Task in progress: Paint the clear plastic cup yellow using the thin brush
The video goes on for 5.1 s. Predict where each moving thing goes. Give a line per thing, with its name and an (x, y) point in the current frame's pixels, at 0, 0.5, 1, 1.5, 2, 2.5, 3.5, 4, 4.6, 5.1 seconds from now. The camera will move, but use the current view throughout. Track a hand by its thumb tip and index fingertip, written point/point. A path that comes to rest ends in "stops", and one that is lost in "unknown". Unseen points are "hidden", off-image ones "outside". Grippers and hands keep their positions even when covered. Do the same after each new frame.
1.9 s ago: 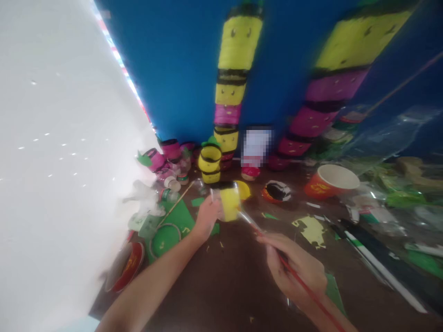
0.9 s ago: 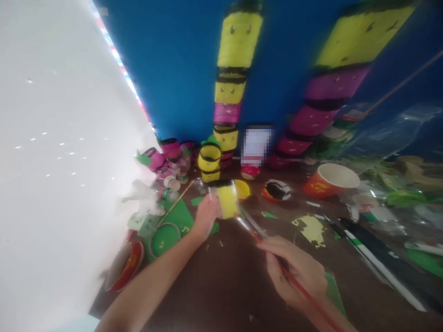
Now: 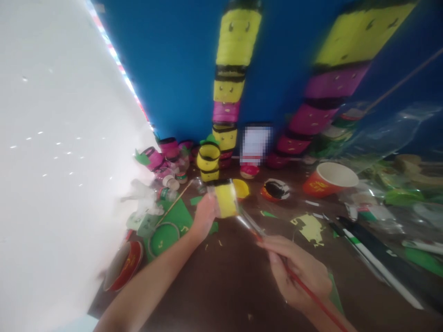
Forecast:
right hand: (275, 250)/(262, 247) (270, 244)/(260, 238) (271, 244)/(260, 240) (271, 246)/(258, 240) (271, 246)/(259, 242) (268, 244)/(258, 237) (271, 247)/(259, 239) (272, 249)/(260, 241) (268, 243)/(257, 235) (270, 251)/(260, 249)

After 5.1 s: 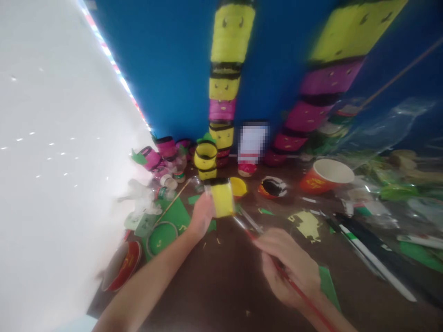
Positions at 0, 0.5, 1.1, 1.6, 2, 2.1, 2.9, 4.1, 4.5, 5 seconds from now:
thin red paintbrush: (282, 271) (284, 271) (288, 259) (286, 261) (290, 270) (286, 264) (286, 262) (287, 271) (290, 272) (291, 273)
right hand: (267, 248)/(256, 246) (269, 252)/(258, 252) (271, 241)/(261, 231) (265, 240)/(254, 230) (273, 247)/(259, 241) (270, 244)/(257, 236) (271, 241)/(258, 232) (273, 249)/(258, 242) (274, 248)/(260, 241) (276, 250)/(255, 244)

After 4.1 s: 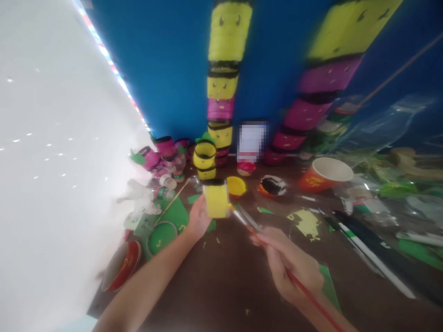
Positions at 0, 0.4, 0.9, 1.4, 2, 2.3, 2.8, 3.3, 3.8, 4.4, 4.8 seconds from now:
yellow-painted plastic cup with black rim: (217, 199) (216, 199) (218, 199) (217, 198) (218, 198) (218, 199) (219, 199) (219, 199) (222, 201) (225, 202) (225, 203)
thin red paintbrush: (286, 269) (289, 271) (289, 272) (289, 271) (280, 273) (280, 275) (277, 268) (279, 272) (280, 268) (281, 267) (284, 267)
left hand: (204, 193)/(216, 191) (204, 193)/(217, 191) (204, 194)/(217, 192) (204, 194)/(217, 192) (205, 194)/(217, 192) (204, 194)/(217, 192) (206, 195)/(218, 192) (207, 195)/(218, 191) (210, 198)/(220, 193) (213, 201)/(221, 196) (214, 201)/(222, 196)
right hand: (272, 247)/(257, 241) (272, 246)/(259, 240) (274, 248)/(254, 243) (287, 257)/(260, 250) (267, 263)/(251, 247) (272, 265)/(252, 248) (263, 253)/(250, 240) (265, 253)/(251, 243) (267, 252)/(254, 238) (267, 255)/(254, 236) (271, 260)/(258, 238)

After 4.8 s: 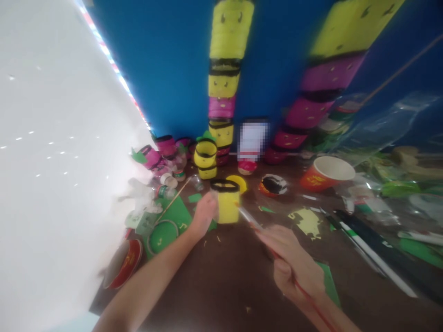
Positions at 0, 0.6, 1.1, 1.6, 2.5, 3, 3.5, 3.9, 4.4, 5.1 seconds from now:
yellow-painted plastic cup with black rim: (226, 202) (226, 201) (224, 199) (224, 200) (224, 202) (225, 202) (214, 194) (209, 190) (213, 190) (212, 190)
thin red paintbrush: (286, 266) (288, 266) (285, 270) (288, 278) (282, 261) (281, 265) (297, 268) (316, 247) (306, 203) (324, 189)
right hand: (273, 259)/(259, 236) (280, 258)/(261, 237) (275, 262)/(257, 244) (287, 266)/(260, 256) (269, 241)/(256, 232) (265, 242)/(254, 236) (280, 246)/(270, 243) (263, 202)/(258, 200) (249, 188)/(245, 193) (263, 182)/(261, 186)

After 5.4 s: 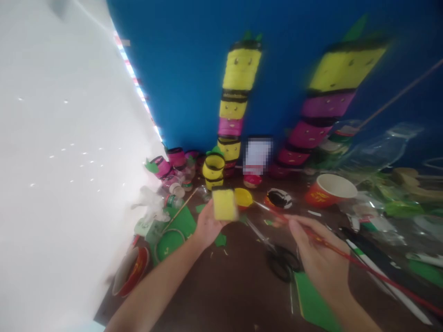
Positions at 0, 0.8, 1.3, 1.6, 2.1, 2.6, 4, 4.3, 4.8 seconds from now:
yellow-painted plastic cup with black rim: (225, 204) (230, 210) (232, 212) (233, 213) (233, 213) (234, 213) (229, 208) stops
thin red paintbrush: (331, 247) (298, 271) (302, 273) (302, 269) (304, 270) (302, 271) (299, 277) (303, 279) (299, 277)
left hand: (212, 199)/(225, 195) (217, 205)/(228, 201) (219, 206)/(229, 204) (220, 206)/(231, 206) (220, 206)/(233, 205) (221, 207)/(233, 205) (216, 202)/(226, 199) stops
right hand: (289, 221)/(283, 218) (277, 248)/(266, 244) (281, 249)/(270, 245) (280, 245)/(269, 237) (282, 246)/(272, 239) (277, 243)/(267, 236) (281, 254)/(268, 251) (287, 257)/(271, 252) (279, 253)/(267, 249)

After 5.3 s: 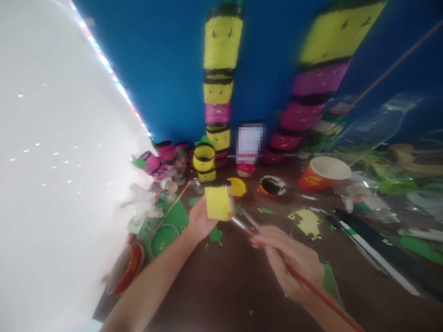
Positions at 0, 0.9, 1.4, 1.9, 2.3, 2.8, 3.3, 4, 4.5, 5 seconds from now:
right hand: (271, 245)/(257, 246) (269, 244)/(255, 243) (273, 242)/(261, 238) (266, 248)/(255, 246) (267, 248)/(254, 246) (270, 243)/(258, 239) (267, 240)/(255, 236) (271, 244)/(258, 243) (268, 235)/(259, 227) (266, 236)/(255, 228)

